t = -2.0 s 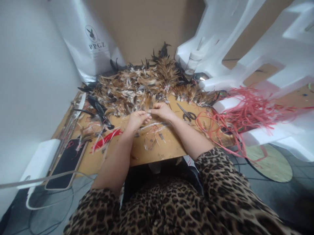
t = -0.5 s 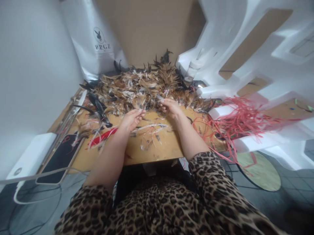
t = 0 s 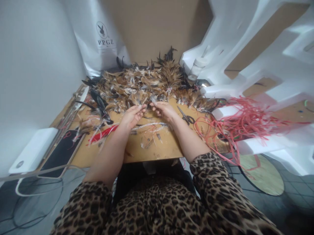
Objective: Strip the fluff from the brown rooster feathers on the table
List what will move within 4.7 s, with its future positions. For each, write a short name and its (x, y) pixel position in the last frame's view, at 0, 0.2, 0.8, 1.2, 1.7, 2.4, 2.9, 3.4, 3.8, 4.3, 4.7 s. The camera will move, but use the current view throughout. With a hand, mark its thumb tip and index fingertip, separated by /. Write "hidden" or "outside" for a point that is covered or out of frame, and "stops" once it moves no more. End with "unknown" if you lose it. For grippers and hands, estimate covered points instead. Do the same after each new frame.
bunch of brown rooster feathers: (143, 99) (141, 98) (141, 98) (143, 99) (143, 100) (145, 101) (138, 98) (136, 98) (141, 99) stops
single brown feather: (153, 97) (154, 97) (147, 102) hidden hidden hidden hidden hidden hidden hidden hidden
single brown feather: hidden hidden hidden hidden hidden hidden hidden hidden (167, 100) (156, 97) (147, 99)
left hand: (142, 107)/(141, 107) (141, 106)/(140, 107) (142, 106)/(141, 108) (145, 108)/(144, 110) (147, 109)/(146, 110) (149, 112)/(148, 113) (142, 106)/(141, 108) (140, 105)/(139, 107) (144, 107)/(144, 109) stops
right hand: (153, 104)/(151, 105) (155, 100)/(153, 102) (145, 110)/(145, 113) (144, 111)/(146, 113) (148, 106)/(150, 108) (148, 107)/(151, 109) (167, 99)/(167, 99) unknown

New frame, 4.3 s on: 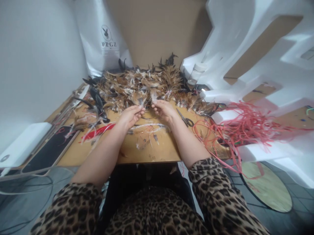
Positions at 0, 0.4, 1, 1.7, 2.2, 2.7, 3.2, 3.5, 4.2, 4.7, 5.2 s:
single brown feather: (154, 97) (145, 98) hidden hidden hidden hidden hidden hidden hidden hidden hidden
single brown feather: hidden hidden hidden hidden (163, 101) (163, 101) (149, 104) hidden hidden hidden hidden
left hand: (143, 107)/(142, 108) (143, 108)/(143, 108) (144, 109)/(144, 110) (147, 111)/(146, 113) (144, 109)/(143, 111) (143, 108)/(143, 110) (146, 111)/(147, 111) (143, 109)/(144, 108) (147, 111)/(146, 112) (145, 109)/(144, 111) (145, 108)/(144, 111)
right hand: (153, 102)/(154, 103) (144, 107)/(146, 107) (146, 107)/(148, 108) (145, 108)/(147, 110) (170, 103)/(167, 101) (166, 103)/(167, 105) (147, 104)/(152, 106) (147, 106)/(149, 106) (146, 107)/(148, 108) (163, 102)/(162, 102) (164, 105)/(163, 104)

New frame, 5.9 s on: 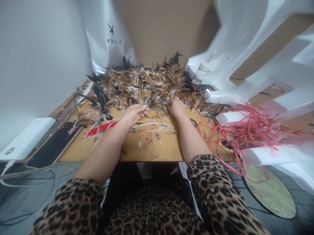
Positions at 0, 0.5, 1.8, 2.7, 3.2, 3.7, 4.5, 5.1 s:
bunch of brown rooster feathers: (145, 98) (145, 98) (148, 103) (144, 95) (143, 94) (143, 94) (137, 92) (142, 93)
single brown feather: (167, 102) (158, 101) (153, 107) hidden hidden hidden hidden hidden
single brown feather: hidden hidden hidden (164, 102) (159, 105) (153, 109) (147, 102) hidden
left hand: (147, 106)/(146, 108) (148, 106)/(147, 108) (152, 114)/(151, 116) (146, 105)/(144, 107) (145, 104)/(144, 105) (145, 104)/(145, 104) (142, 101)/(141, 102) (145, 103)/(144, 104)
right hand: (170, 106)/(170, 105) (162, 106)/(162, 107) (156, 111)/(157, 112) (166, 105)/(168, 107) (164, 108)/(165, 109) (158, 114)/(159, 113) (148, 104)/(148, 104) (149, 102)/(149, 103)

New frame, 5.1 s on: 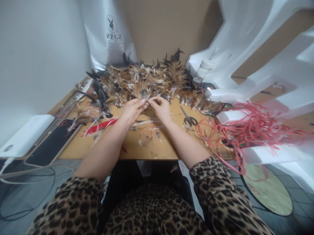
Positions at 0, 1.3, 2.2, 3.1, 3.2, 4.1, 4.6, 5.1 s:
bunch of brown rooster feathers: (142, 90) (146, 95) (146, 97) (144, 94) (145, 94) (145, 94) (144, 95) (142, 93)
single brown feather: hidden hidden (158, 98) (160, 100) (159, 101) (156, 104) (155, 98) (148, 99)
left hand: (145, 100)/(144, 102) (150, 104)/(149, 106) (150, 105)/(149, 108) (146, 103)/(146, 104) (146, 104)/(146, 104) (147, 104)/(147, 104) (146, 104)/(147, 104) (144, 102)/(144, 101)
right hand: (149, 100)/(149, 100) (155, 96)/(154, 99) (161, 99)/(161, 101) (164, 102)/(164, 103) (163, 103)/(163, 104) (156, 107)/(157, 107) (160, 96)/(160, 97) (147, 107)/(146, 106)

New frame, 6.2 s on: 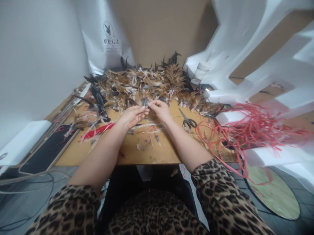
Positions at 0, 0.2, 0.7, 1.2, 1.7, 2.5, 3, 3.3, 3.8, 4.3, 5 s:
bunch of brown rooster feathers: (143, 98) (143, 98) (144, 98) (142, 98) (138, 96) (137, 94) (144, 99) (144, 101) (135, 93) (136, 93) (142, 97)
single brown feather: hidden hidden hidden hidden (154, 104) (148, 108) (153, 104) (153, 101) (156, 98) (145, 101) hidden
left hand: (146, 108)/(146, 108) (146, 109)/(146, 109) (147, 108)/(146, 111) (143, 105)/(143, 107) (141, 104)/(141, 105) (140, 103)/(140, 104) (145, 108)/(145, 108) (147, 110)/(148, 110) (139, 103)/(139, 102) (141, 103)/(141, 103) (145, 107)/(146, 107)
right hand: (149, 103)/(149, 105) (148, 104)/(149, 105) (152, 102)/(152, 104) (156, 109)/(154, 106) (158, 104)/(156, 104) (150, 109)/(151, 108) (155, 100)/(157, 97) (153, 101)/(156, 97) (163, 95)/(165, 93) (150, 103)/(149, 105) (148, 102)/(150, 105)

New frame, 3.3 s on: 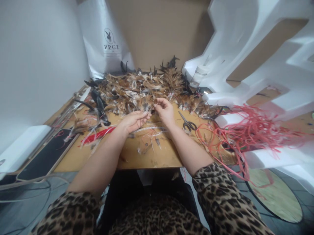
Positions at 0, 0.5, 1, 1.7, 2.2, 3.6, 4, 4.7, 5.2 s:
bunch of brown rooster feathers: (144, 104) (135, 97) (136, 97) (142, 101) (143, 102) (130, 98) (128, 97) (128, 96) (135, 100)
single brown feather: (153, 104) (156, 102) (145, 105) hidden hidden hidden hidden hidden hidden
single brown feather: hidden hidden hidden hidden hidden (151, 108) (146, 115) (150, 91) (149, 93)
left hand: (147, 114)/(148, 114) (139, 107)/(139, 106) (142, 107)/(142, 107) (145, 111)/(146, 111) (146, 113)/(146, 114) (136, 106)/(136, 107) (135, 104)/(134, 106) (135, 104)/(135, 105) (139, 108)/(138, 109)
right hand: (153, 104)/(156, 101) (162, 99)/(165, 97) (151, 107)/(149, 108) (149, 106)/(150, 109) (146, 109)/(148, 111) (155, 107)/(156, 107) (150, 115)/(151, 117) (147, 97)/(149, 100) (146, 99)/(150, 102)

